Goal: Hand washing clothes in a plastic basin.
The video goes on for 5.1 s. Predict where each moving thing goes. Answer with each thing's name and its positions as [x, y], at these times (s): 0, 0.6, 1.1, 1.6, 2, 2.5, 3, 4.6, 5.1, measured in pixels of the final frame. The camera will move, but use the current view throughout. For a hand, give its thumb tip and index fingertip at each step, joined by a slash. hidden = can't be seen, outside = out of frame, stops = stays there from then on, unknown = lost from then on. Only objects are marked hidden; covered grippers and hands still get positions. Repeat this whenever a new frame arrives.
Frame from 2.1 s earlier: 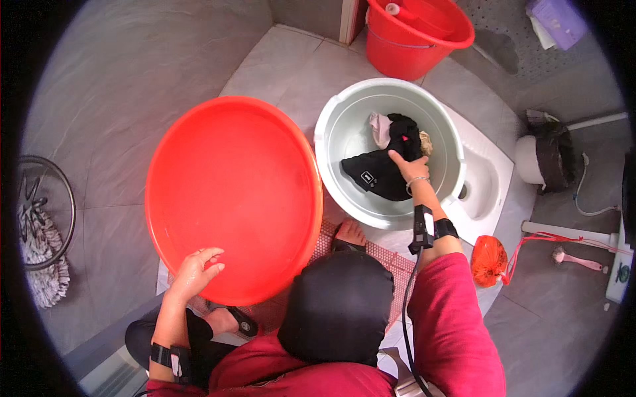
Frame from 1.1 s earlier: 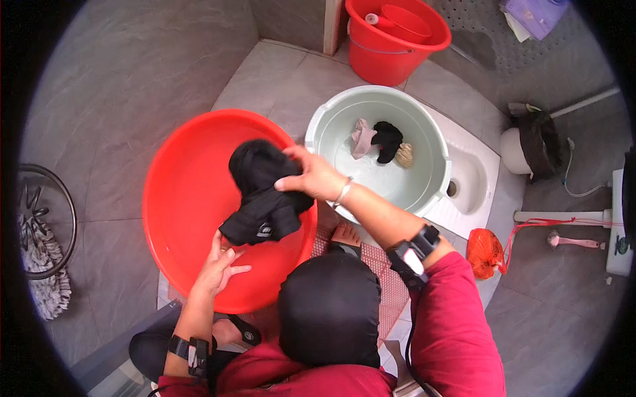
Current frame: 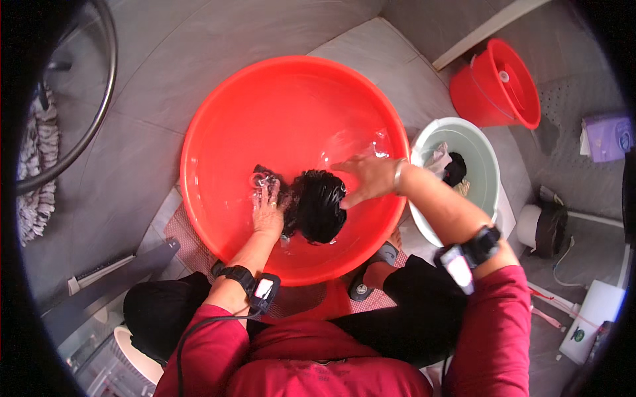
black trousers: [306, 204] [294, 208] [298, 220] [303, 192] [296, 201] [296, 208] [281, 212] [288, 210] [295, 207]
left hand: [278, 207]/[288, 195] [275, 202]/[260, 196] [280, 199]/[276, 179] [250, 171]/[235, 157] [275, 179]/[273, 180] [249, 158]/[278, 155] [256, 162]/[273, 159] [269, 158]/[288, 158] [269, 175]/[269, 179]
right hand: [347, 206]/[336, 163] [306, 221]/[314, 206] [287, 189]/[292, 177] [333, 163]/[345, 139] [307, 186]/[320, 150] [283, 181]/[280, 152] [258, 173]/[272, 171] [276, 158]/[290, 157] [321, 170]/[339, 157]

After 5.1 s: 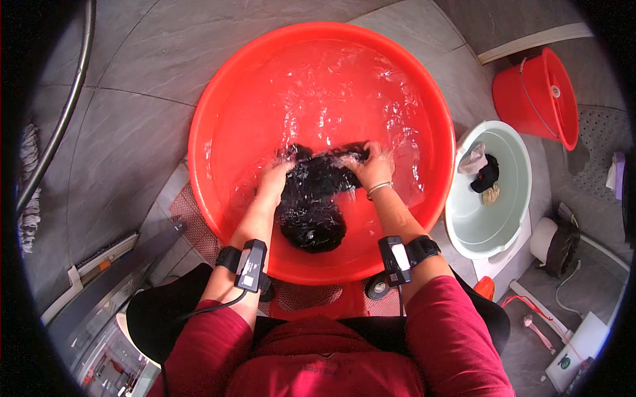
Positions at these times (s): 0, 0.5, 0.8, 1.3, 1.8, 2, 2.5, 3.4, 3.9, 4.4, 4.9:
black trousers: [314, 194] [308, 179] [312, 189] [315, 199] [314, 200] [320, 179] [320, 198] [327, 195] [335, 192] [329, 165] [326, 171]
left hand: [287, 155]/[287, 159] [265, 161]/[262, 131] [267, 187]/[275, 160] [283, 186]/[273, 146] [278, 175]/[279, 154] [255, 149]/[268, 121] [268, 209]/[259, 197] unknown
right hand: [347, 155]/[369, 142] [363, 160]/[360, 153] [356, 195]/[348, 185] [363, 168]/[355, 159] [383, 164]/[382, 160] [387, 146]/[381, 145] [397, 180]/[399, 174] unknown

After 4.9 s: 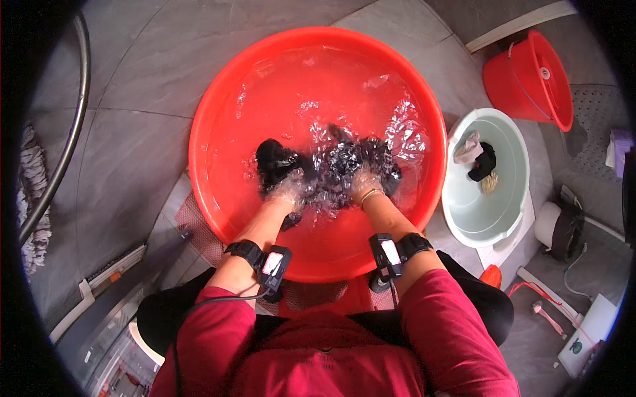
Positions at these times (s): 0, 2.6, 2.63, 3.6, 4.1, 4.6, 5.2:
black trousers: [328, 171] [299, 172] [307, 170] [286, 146] [270, 134] [288, 135] [265, 127]
left hand: [296, 200]/[311, 184] [279, 157]/[250, 130] [293, 162]/[271, 140] [277, 144]/[310, 142] [293, 173]/[286, 167] [302, 164]/[317, 178] [276, 148]/[290, 152]
right hand: [355, 185]/[349, 172] [322, 198]/[326, 145] [325, 199]/[332, 148] [317, 203]/[316, 187] [324, 209]/[329, 158] [337, 188]/[326, 171] [265, 191]/[277, 191]

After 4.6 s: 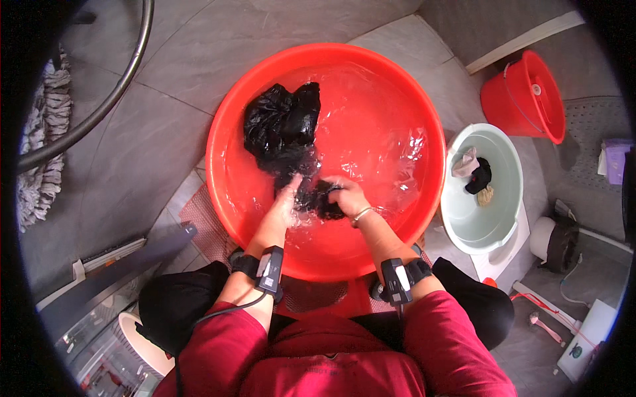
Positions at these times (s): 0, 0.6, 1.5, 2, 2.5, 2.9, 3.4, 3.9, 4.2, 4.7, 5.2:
black trousers: [288, 144] [270, 131] [292, 132] [297, 127] [298, 133] [300, 132] [313, 135] [324, 144] [329, 162] [334, 162] [328, 192]
left hand: [300, 172]/[313, 187] [277, 153]/[291, 157] [282, 159]/[300, 159] [316, 174]/[317, 168] [295, 183]/[307, 192] [288, 166]/[309, 170] [341, 228]/[332, 203] [297, 178]/[315, 186] [283, 155]/[306, 151] [334, 204]/[333, 192] [314, 183]/[304, 185]
right hand: [333, 194]/[323, 179] [268, 189]/[279, 190] [263, 218]/[267, 202] [339, 173]/[352, 158] [311, 204]/[303, 191] [284, 190]/[293, 190] [322, 186]/[350, 158] [321, 195]/[310, 178] [269, 215]/[273, 201] [350, 160]/[376, 146] [316, 200]/[337, 166]

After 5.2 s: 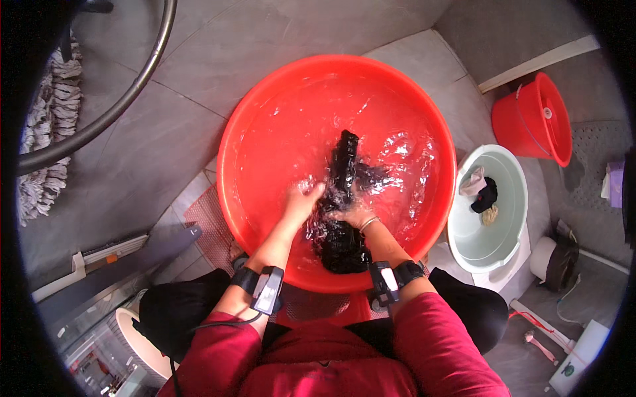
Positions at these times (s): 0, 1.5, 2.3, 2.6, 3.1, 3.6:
black trousers: [343, 203] [306, 214] [328, 215] [329, 200] [336, 224] [325, 306]
left hand: [330, 194]/[319, 194] [295, 166]/[321, 168] [293, 193]/[291, 190] [276, 158]/[272, 153] [293, 210]/[289, 193] [341, 240]/[339, 195]
right hand: [331, 211]/[353, 178] [286, 189]/[301, 185] [368, 197]/[376, 180] [389, 168]/[396, 154] [403, 206]/[401, 179] [318, 271]/[348, 189]

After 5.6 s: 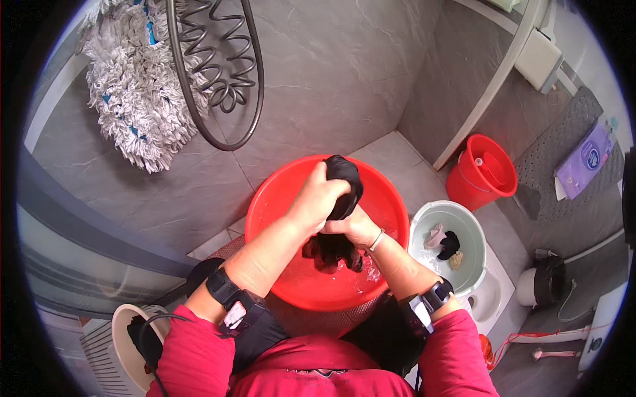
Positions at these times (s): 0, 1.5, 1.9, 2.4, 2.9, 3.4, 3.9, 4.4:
black trousers: [338, 208] [324, 213] [315, 213] [315, 211] [330, 206] [337, 197] [298, 205] [326, 204]
left hand: [340, 177]/[343, 163] [337, 178]/[325, 163] [309, 161]/[342, 139] [326, 179]/[326, 174] [296, 169]/[302, 175] [287, 191]/[318, 185] [306, 202]/[317, 201] [318, 201]/[329, 201]
right hand: [322, 227]/[315, 199] [303, 218]/[310, 214] [332, 208]/[296, 222] [296, 217]/[301, 219] [318, 184]/[321, 183] [338, 183]/[334, 182] [307, 226]/[310, 206] [332, 225]/[321, 207]

